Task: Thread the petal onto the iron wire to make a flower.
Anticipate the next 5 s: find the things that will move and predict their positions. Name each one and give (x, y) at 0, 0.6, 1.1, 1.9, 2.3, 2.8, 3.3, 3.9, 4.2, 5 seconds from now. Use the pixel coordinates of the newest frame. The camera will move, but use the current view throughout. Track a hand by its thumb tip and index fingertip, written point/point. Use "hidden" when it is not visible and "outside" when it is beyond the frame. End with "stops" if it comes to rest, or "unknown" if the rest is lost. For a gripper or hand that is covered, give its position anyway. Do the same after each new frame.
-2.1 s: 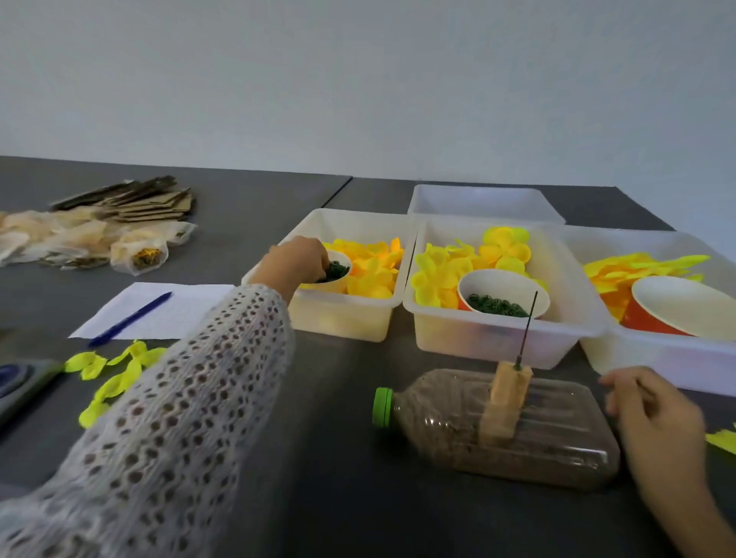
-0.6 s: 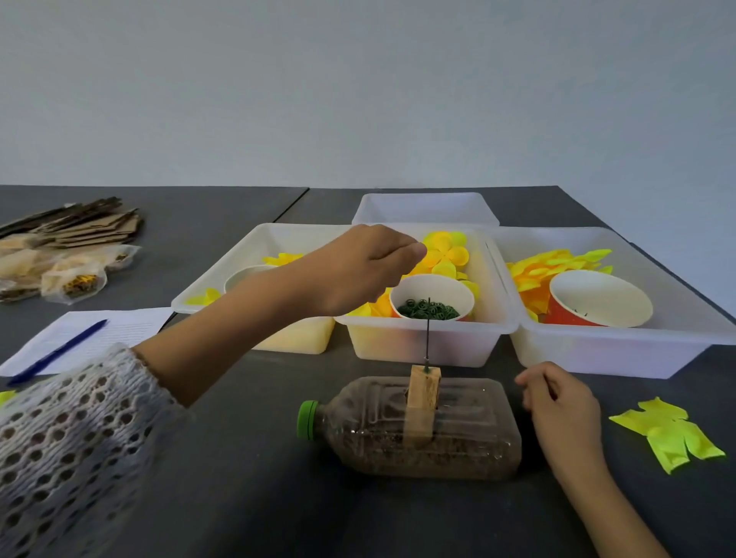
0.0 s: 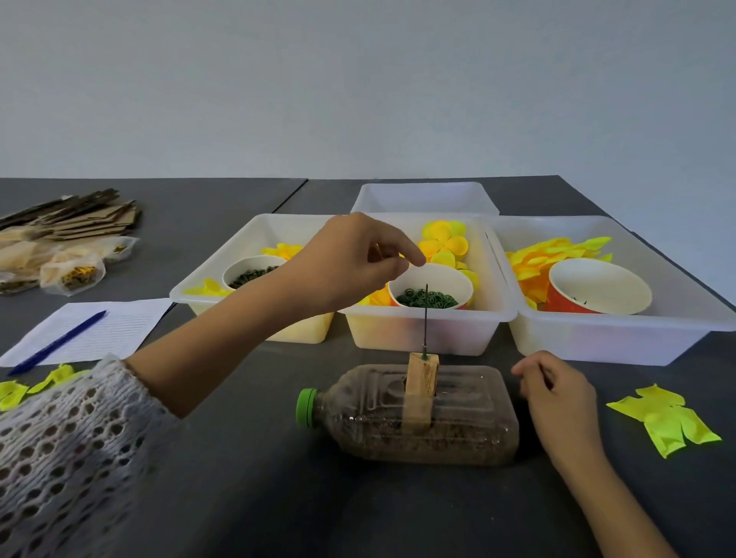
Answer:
small dark green plastic tube: hidden (415, 253) (418, 250) (427, 278) (427, 282) (425, 294) (429, 338) stops
left hand: (399, 258)/(420, 262) (409, 245)/(411, 247) (410, 244)/(419, 251) (449, 260)/(444, 228) (445, 264)/(437, 236) (443, 274)/(436, 256) (427, 322)/(429, 303) (325, 281)/(320, 277) (304, 270)/(315, 267) (401, 215)/(398, 208)

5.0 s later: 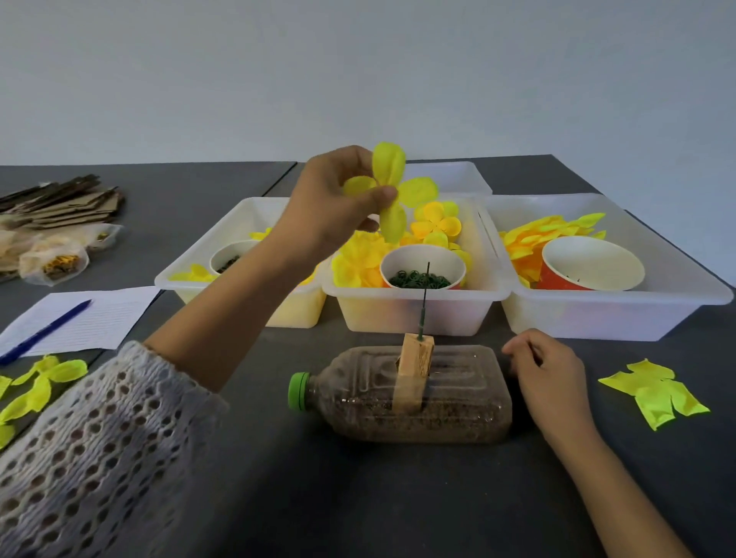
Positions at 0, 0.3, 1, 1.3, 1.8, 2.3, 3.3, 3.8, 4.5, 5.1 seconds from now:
small yellow narrow-lobed petal: (390, 190) (425, 219) (431, 256) (432, 258) (421, 308) (432, 318) (428, 339) stops
left hand: (390, 192)/(387, 184) (426, 216)/(420, 219) (434, 252)/(430, 244) (437, 253)/(431, 244) (439, 252)/(439, 247) (443, 284)/(461, 303) (424, 286)/(439, 268) (460, 328)/(455, 321) (445, 322)/(415, 350) (449, 326)/(430, 317)
right hand: (517, 345)/(503, 352) (517, 343)/(501, 351) (515, 344)/(501, 351) (514, 343)/(501, 352) (514, 344)/(502, 352) (514, 343)/(501, 352) (513, 345)/(501, 354) (516, 346)/(502, 354) (448, 248)/(435, 261) (417, 279)/(410, 279)

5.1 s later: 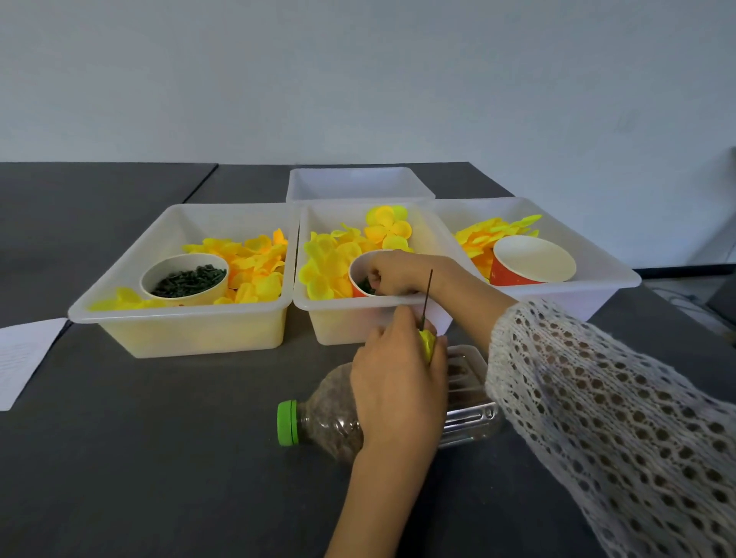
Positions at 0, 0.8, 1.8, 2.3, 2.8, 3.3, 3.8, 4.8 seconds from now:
green plastic cage-shaped spacer: hidden hidden (373, 269) (436, 265) (430, 277) (435, 275) (428, 274) (420, 339)
left hand: (442, 331)/(423, 323) (438, 320)/(421, 344) (446, 324)/(428, 337) (447, 324)/(429, 338) (448, 319)/(432, 326) (449, 319)/(431, 326) (449, 321)/(431, 328) (435, 329)/(422, 333)
right hand: (386, 285)/(384, 286) (370, 272)/(385, 268) (375, 273)/(374, 268) (437, 274)/(438, 265) (429, 287)/(431, 276) (435, 283)/(435, 275) (428, 282)/(429, 273) (409, 325)/(423, 331)

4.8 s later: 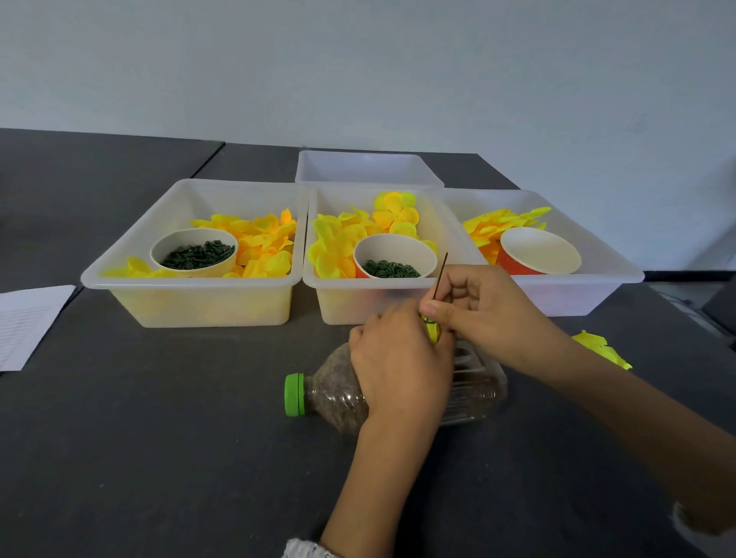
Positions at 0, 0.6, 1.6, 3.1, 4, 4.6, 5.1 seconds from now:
yellow round-lobed petal: hidden hidden (323, 226) (442, 267) (450, 254) (436, 306) (433, 322)
left hand: (442, 310)/(429, 315) (438, 316)/(422, 331) (438, 310)/(424, 333) (388, 276)/(408, 295) (396, 275)/(415, 292) (376, 301)/(385, 325) (376, 298)/(373, 341)
right hand: (418, 305)/(431, 311) (417, 311)/(428, 317) (330, 244)/(315, 223) (466, 240)/(453, 235) (462, 227)/(455, 224) (449, 286)/(444, 286) (450, 295)/(449, 307)

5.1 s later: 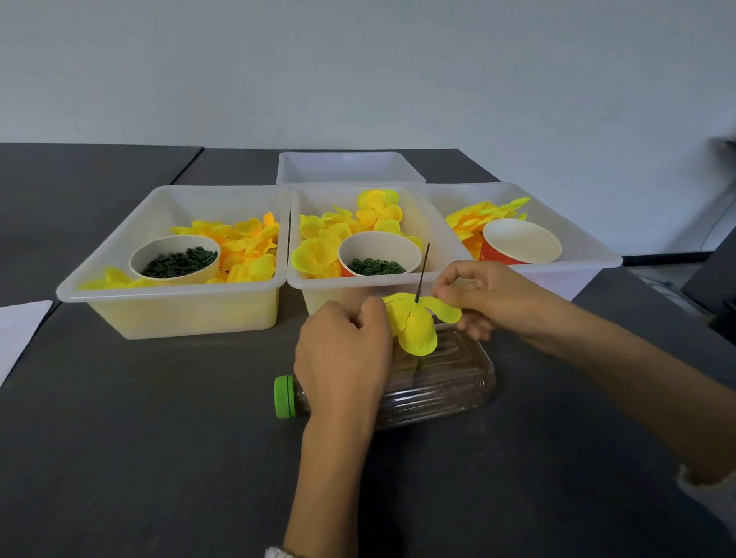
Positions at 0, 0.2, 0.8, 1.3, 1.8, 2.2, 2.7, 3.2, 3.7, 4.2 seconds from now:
yellow round-lobed petal: hidden hidden (412, 236) (400, 179) (427, 241) (423, 278) (404, 261) (406, 279) (422, 252) (425, 258)
left hand: (361, 296)/(360, 339) (359, 273)/(369, 318) (359, 285)/(366, 315) (346, 276)/(366, 291) (335, 264)/(398, 281) (389, 270)/(390, 305) (396, 269)/(397, 285) (392, 273)/(396, 289) (376, 259)/(396, 265) (390, 265)/(368, 245)
right hand: (435, 289)/(434, 301) (442, 215)/(442, 244) (420, 219)/(416, 227) (441, 179)/(442, 182) (468, 243)/(466, 242) (462, 273)/(462, 267) (472, 216)/(472, 193) (400, 297)/(426, 235) (445, 224)/(438, 239) (447, 227)/(443, 253)

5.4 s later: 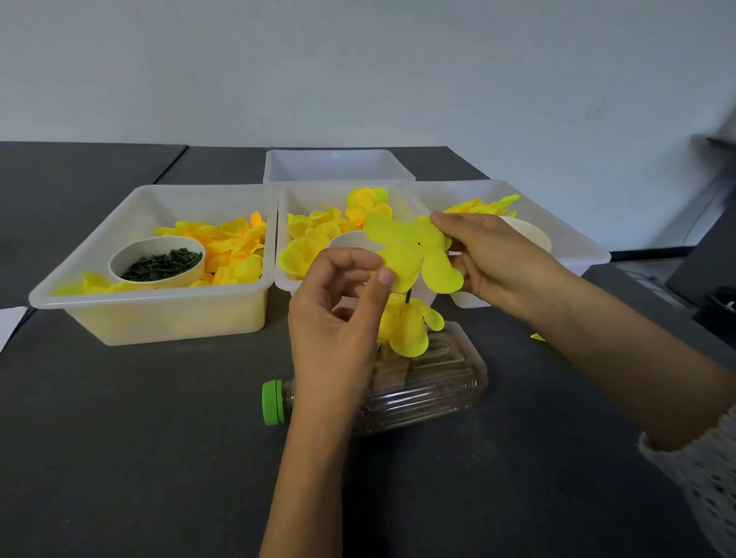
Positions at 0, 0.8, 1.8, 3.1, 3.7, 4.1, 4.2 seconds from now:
yellow round-lobed petal: (415, 250) (414, 262) (407, 267) (411, 319) stops
yellow-green pointed petal: (538, 337) (538, 337) (538, 337) (538, 337) (538, 337) (571, 333) (562, 343)
left hand: (388, 268)/(383, 264) (392, 276)/(394, 267) (371, 280)/(381, 275) (376, 312)/(370, 321) (332, 292)/(341, 299) stops
right hand: (429, 215)/(416, 235) (423, 235)/(419, 266) (422, 239)/(438, 270) (420, 286)/(442, 316) (553, 313)/(576, 331) (535, 345)/(567, 335) (535, 341)/(557, 333)

